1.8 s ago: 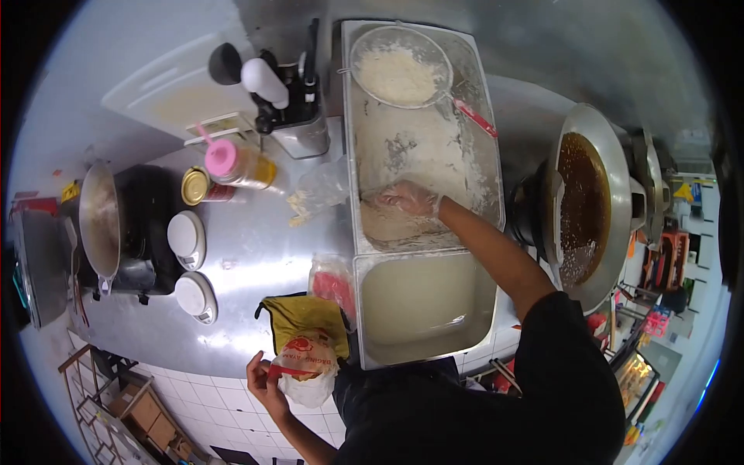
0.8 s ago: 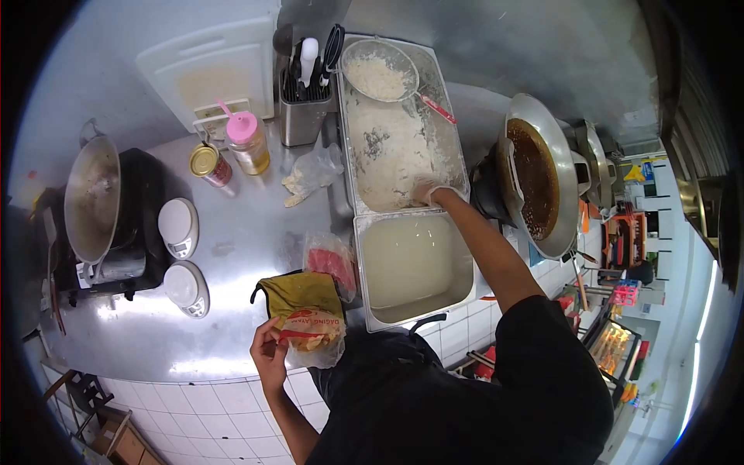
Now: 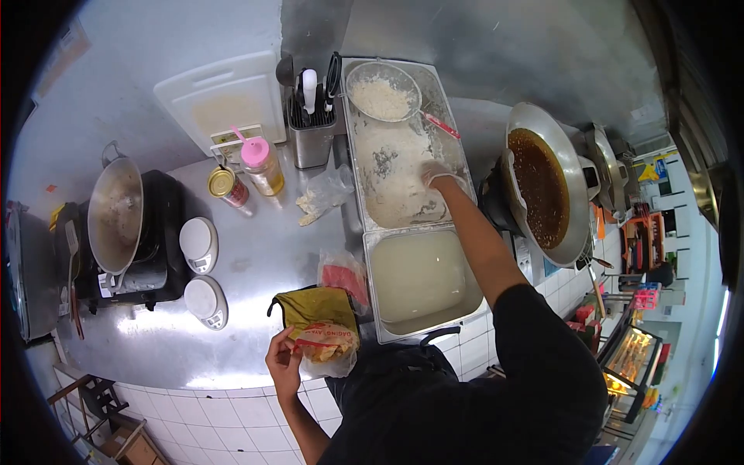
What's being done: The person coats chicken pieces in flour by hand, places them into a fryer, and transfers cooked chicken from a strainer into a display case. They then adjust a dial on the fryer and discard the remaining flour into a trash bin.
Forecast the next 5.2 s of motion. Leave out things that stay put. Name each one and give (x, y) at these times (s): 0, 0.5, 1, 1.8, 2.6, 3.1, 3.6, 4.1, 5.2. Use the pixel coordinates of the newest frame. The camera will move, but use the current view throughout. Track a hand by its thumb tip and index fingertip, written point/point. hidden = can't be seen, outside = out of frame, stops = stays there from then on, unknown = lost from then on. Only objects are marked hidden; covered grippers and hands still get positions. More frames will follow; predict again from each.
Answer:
plastic bag of chicken pieces: (327, 348) (320, 354) (314, 351) (314, 343) (315, 344) (315, 348) (310, 347) stops
right hand: (419, 181)/(422, 185) (406, 145)/(401, 134) (391, 177)/(378, 182) (366, 209)/(364, 205) (413, 67)/(398, 77) (387, 192)/(391, 190) (367, 208)/(363, 203) (391, 216)/(389, 213) (387, 107)/(378, 115)

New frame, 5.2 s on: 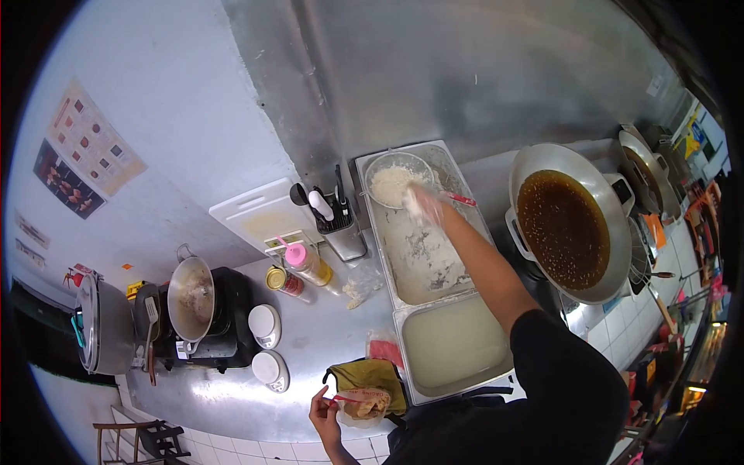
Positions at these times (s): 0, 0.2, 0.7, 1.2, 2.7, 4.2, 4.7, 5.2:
mesh sieve with red handle: (399, 181) (399, 181) (421, 202) (424, 214) (421, 220) (429, 221) (416, 208) (415, 199)
left hand: (334, 406)/(326, 388) (334, 406)/(325, 387) (335, 403)/(325, 391) (335, 404)/(329, 393) outside outside/(414, 464) unknown
right hand: (405, 194)/(401, 202) (408, 162)/(419, 160) (430, 218)/(434, 226) (436, 228)/(434, 242) (439, 241)/(441, 258) (440, 243)/(437, 257) (429, 230)/(424, 239) (424, 219)/(424, 233)

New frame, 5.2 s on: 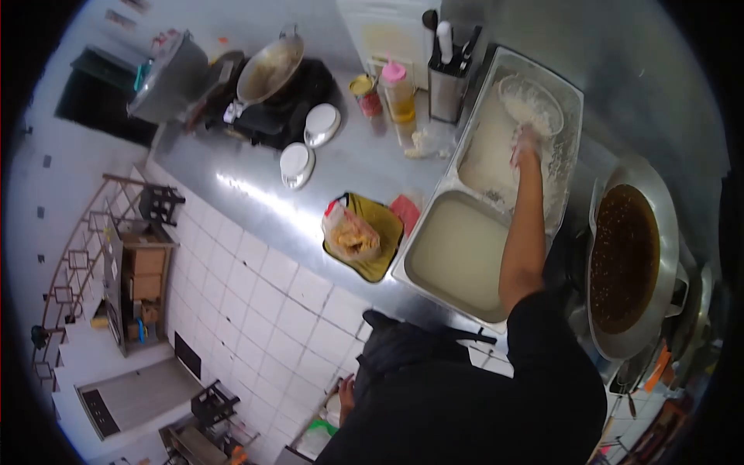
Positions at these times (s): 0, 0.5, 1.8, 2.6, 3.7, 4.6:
mesh sieve with red handle: (530, 107) (527, 134) (538, 129) (533, 100) (528, 110) (530, 120)
left hand: (349, 382)/(350, 375) (337, 382)/(336, 375) (340, 370)/(341, 364) (338, 373)/(339, 367) (342, 372)/(343, 365) (328, 368)/(332, 365)
right hand: (526, 128)/(518, 139) (526, 149)/(517, 158) (533, 152)/(524, 165) (527, 125)/(517, 138) (530, 133)/(519, 148) (529, 136)/(522, 147)

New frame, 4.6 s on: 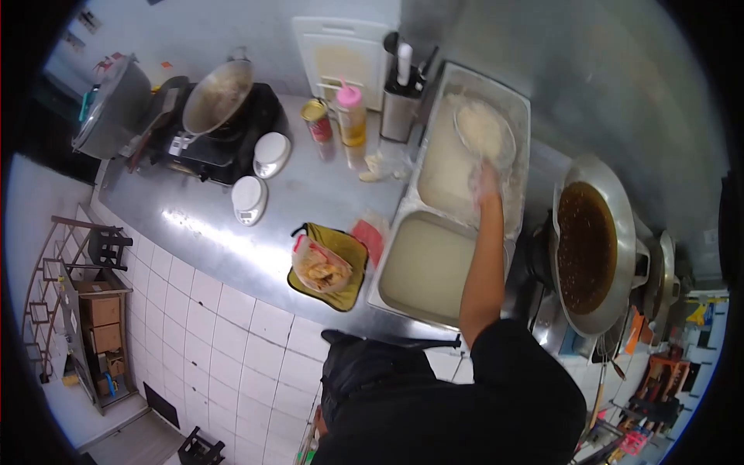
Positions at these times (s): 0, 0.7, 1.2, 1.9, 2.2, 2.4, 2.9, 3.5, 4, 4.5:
mesh sieve with red handle: (484, 134) (396, 243) (117, 223) (70, 184) (73, 175) (77, 167) (103, 137) (141, 125) (126, 122) (119, 116)
left hand: (314, 401)/(317, 397) (214, 362)/(219, 358) (147, 262)/(150, 255) (116, 308)/(119, 306) (95, 268)/(99, 267) (86, 260)/(88, 258) (96, 209)/(100, 209) (93, 179)/(97, 179) (84, 177)/(87, 177) (89, 176)/(93, 177)
right hand: (483, 149)/(478, 161) (387, 297)/(398, 294) (121, 247)/(124, 255) (72, 192)/(74, 196) (74, 182)/(76, 186) (78, 174)/(80, 178) (101, 145)/(102, 149) (139, 129)/(141, 131) (122, 129)/(124, 133) (114, 124)/(117, 127)

